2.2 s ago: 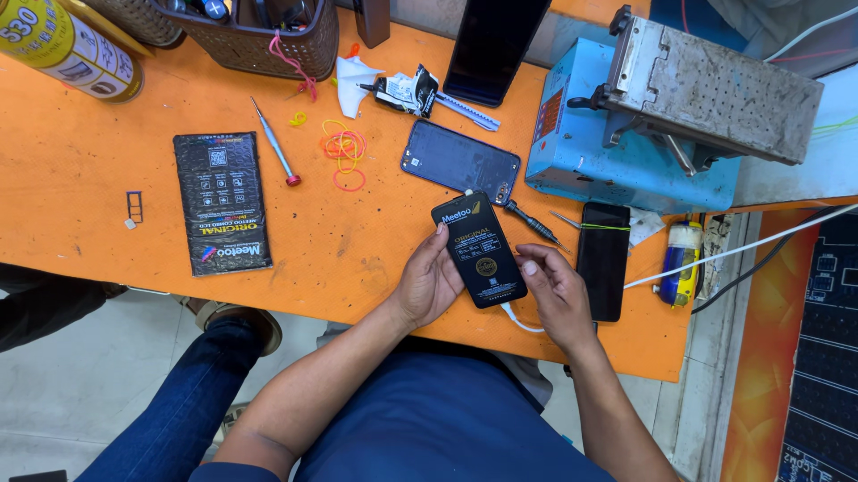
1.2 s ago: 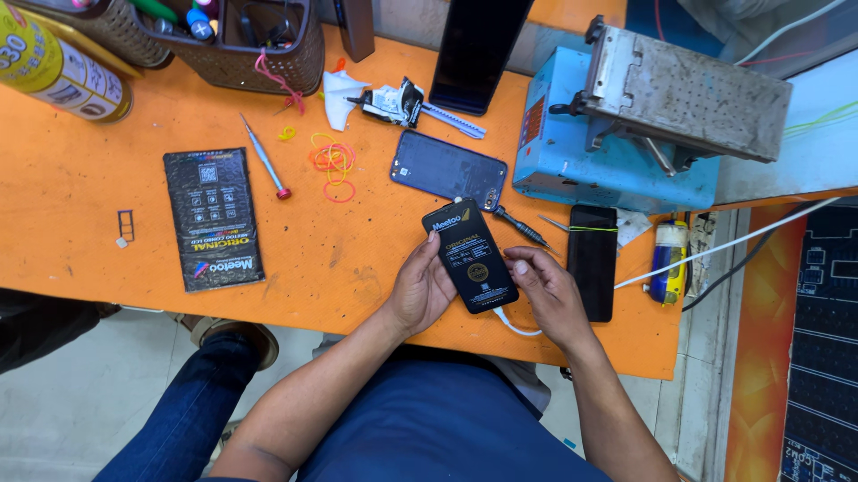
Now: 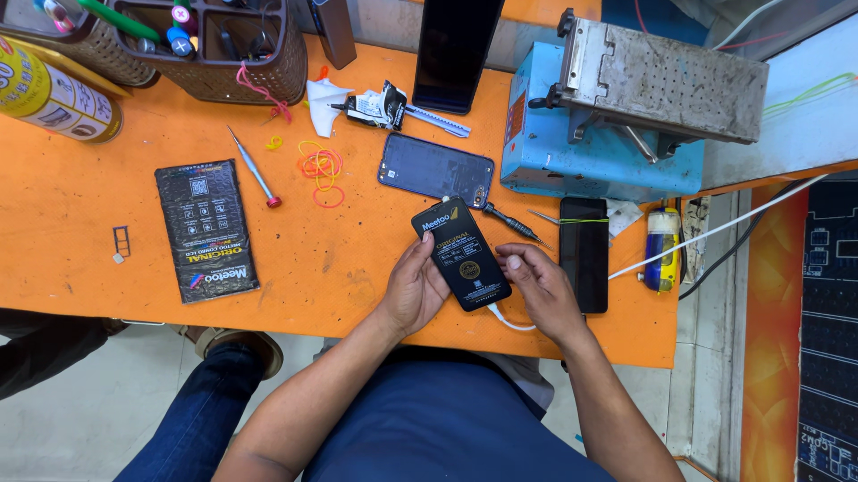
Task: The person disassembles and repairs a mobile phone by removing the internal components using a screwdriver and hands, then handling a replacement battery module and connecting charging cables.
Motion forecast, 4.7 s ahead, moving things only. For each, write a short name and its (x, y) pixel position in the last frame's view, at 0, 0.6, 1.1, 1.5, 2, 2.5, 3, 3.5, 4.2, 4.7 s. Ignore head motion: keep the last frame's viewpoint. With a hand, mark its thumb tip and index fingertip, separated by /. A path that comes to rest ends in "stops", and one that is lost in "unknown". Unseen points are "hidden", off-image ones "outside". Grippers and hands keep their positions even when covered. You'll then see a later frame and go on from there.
phone with Meetoo screen film: (461, 253) (460, 253) (455, 251) (459, 250) (459, 248) (459, 247) (433, 244) (439, 256) (439, 267) (446, 272)
white charging cable: (657, 257) (657, 257) (657, 257) (657, 257) (657, 257) (652, 259) (638, 259) (648, 264) stops
black multi-head charging cable: (585, 335) (585, 335) (585, 335) (599, 311) (610, 322) (605, 355) (590, 374) (593, 384) (547, 405) (643, 399)
left hand: (425, 233)/(457, 230) (430, 235)/(454, 227) (434, 240)/(447, 229) (437, 238)/(450, 228) (440, 236)/(452, 226) (444, 235)/(452, 229) (416, 232)/(419, 222) (418, 232)/(429, 227) (418, 242)/(432, 238) (422, 245)/(438, 241)
right hand: (511, 260)/(498, 252) (510, 279)/(510, 263) (548, 341)/(554, 341) (571, 316)/(587, 316) (588, 317)/(600, 316) (523, 319)/(533, 308) (488, 299)/(500, 285) (492, 327)/(503, 305) (541, 425)/(533, 413) (495, 344)/(502, 324)

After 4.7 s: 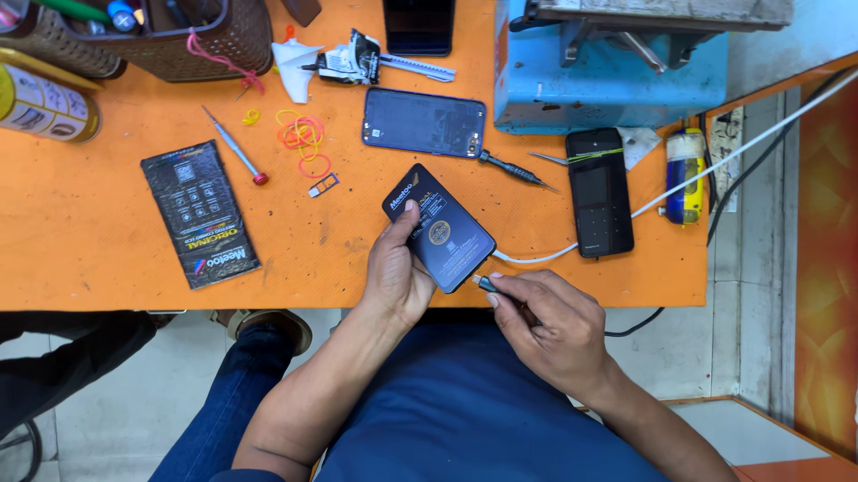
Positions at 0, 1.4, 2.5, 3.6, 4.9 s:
phone with Meetoo screen film: (438, 228) (418, 216) (428, 210) (427, 211) (424, 217)
black multi-head charging cable: (617, 335) (582, 318) (555, 307) (550, 303) (558, 305)
left hand: (409, 202)/(427, 196) (392, 199)/(402, 190) (370, 197)/(431, 167) (365, 194)/(439, 164) (358, 199)/(444, 172)
right hand: (492, 296)/(495, 274) (478, 282)/(485, 255) (440, 278)/(473, 214) (438, 285)/(470, 230) (462, 287)/(471, 284)

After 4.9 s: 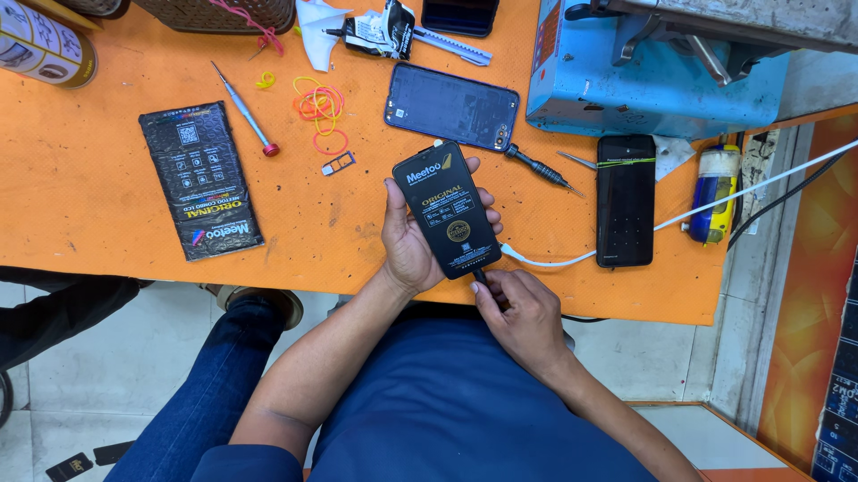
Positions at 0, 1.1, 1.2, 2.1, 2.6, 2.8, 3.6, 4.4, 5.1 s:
phone with Meetoo screen film: (446, 210) (445, 213) (448, 213) (486, 276) (571, 265) (532, 207) (449, 184) stops
black multi-head charging cable: (576, 319) (576, 319) (578, 322) (542, 351) (695, 407) (681, 341) (581, 316) (576, 305) (578, 322)
left hand: (377, 183)/(472, 163) (382, 186)/(472, 169) (383, 186)/(473, 170) (422, 237)/(522, 228) (443, 197)/(648, 227) (394, 171)/(604, 157) (382, 152)/(479, 132) (371, 152)/(464, 123) (462, 197)/(488, 167)
right hand: (475, 287)/(484, 284) (474, 284)/(483, 282) (474, 284)/(485, 284) (536, 355)/(540, 336) (691, 427)/(709, 401) (674, 349)/(713, 345) (495, 349)/(499, 340) (468, 249)/(479, 244) (474, 249)/(486, 237)

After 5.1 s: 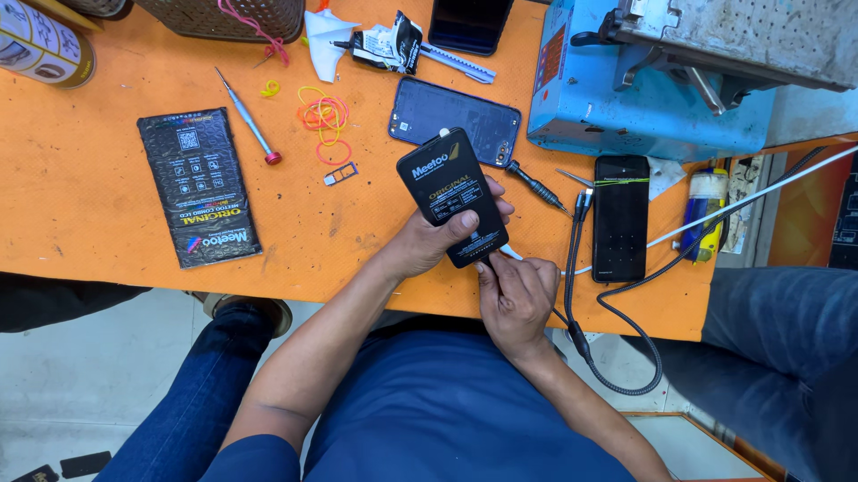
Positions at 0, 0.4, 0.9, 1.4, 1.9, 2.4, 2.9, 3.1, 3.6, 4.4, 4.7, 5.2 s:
phone with Meetoo screen film: (452, 197) (448, 204) (445, 201) (447, 202) (447, 203) (448, 203) (447, 204) (449, 207) (447, 210) (429, 205) (438, 209) (470, 210)
black multi-head charging cable: (579, 340) (577, 342) (568, 345) (565, 348) (565, 348) (566, 349) (566, 351) (569, 355) (572, 360) (614, 399) (627, 348) (627, 348)
left hand: (470, 215)/(493, 186) (472, 234)/(489, 193) (446, 236)/(487, 190) (442, 235)/(488, 192) (442, 236)/(490, 193) (442, 237)/(489, 194) (443, 237)/(488, 194) (439, 240)/(488, 194) (458, 218)/(487, 191) (430, 194)/(456, 181) (445, 199)/(465, 184) (472, 196)/(496, 186)
right hand: (477, 265)/(489, 253) (474, 267)/(489, 260) (471, 273)/(488, 265) (474, 274)/(490, 263) (472, 275)/(489, 264) (472, 271)/(487, 262) (470, 270)/(483, 257) (472, 272)/(485, 258) (476, 275)/(489, 261) (530, 413)/(528, 402) (522, 298)/(530, 276) (521, 277)/(531, 264)

